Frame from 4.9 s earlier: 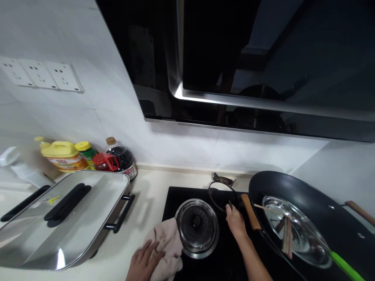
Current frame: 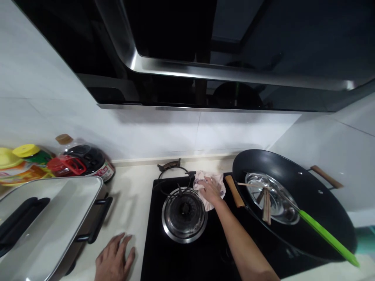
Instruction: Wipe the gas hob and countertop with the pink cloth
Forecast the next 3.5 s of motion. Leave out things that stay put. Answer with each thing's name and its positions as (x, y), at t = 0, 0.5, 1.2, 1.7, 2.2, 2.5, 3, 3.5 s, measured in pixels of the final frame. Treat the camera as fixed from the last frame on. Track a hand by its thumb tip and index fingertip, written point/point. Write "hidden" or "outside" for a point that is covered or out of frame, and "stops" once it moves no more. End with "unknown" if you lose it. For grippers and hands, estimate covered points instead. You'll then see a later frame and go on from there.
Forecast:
pink cloth: (209, 188) (221, 212) (224, 217) (208, 275) outside outside outside outside
left hand: (130, 249)/(130, 237) (130, 249)/(131, 237) (131, 246)/(131, 235) (133, 244)/(133, 233) (165, 271)/(165, 250) outside outside outside
right hand: (204, 190)/(199, 184) (216, 214)/(208, 206) (212, 218)/(216, 205) outside/(193, 275) outside outside outside outside

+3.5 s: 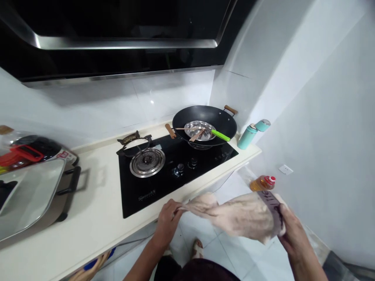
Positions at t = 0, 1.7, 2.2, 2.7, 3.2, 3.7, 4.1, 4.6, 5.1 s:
pink cloth: (240, 215) (215, 225) (209, 215) (191, 215) (104, 194) (146, 219) (140, 203) (147, 199) (136, 202)
left hand: (180, 209)/(183, 209) (187, 209)/(190, 216) (171, 214)/(170, 225) (125, 224)/(127, 233) outside (99, 278)/outside (88, 214)/(97, 219) (112, 225)/(114, 226) (113, 226)/(117, 224)
right hand: (276, 204)/(265, 199) (244, 222)/(240, 228) (238, 203)/(240, 206) unknown

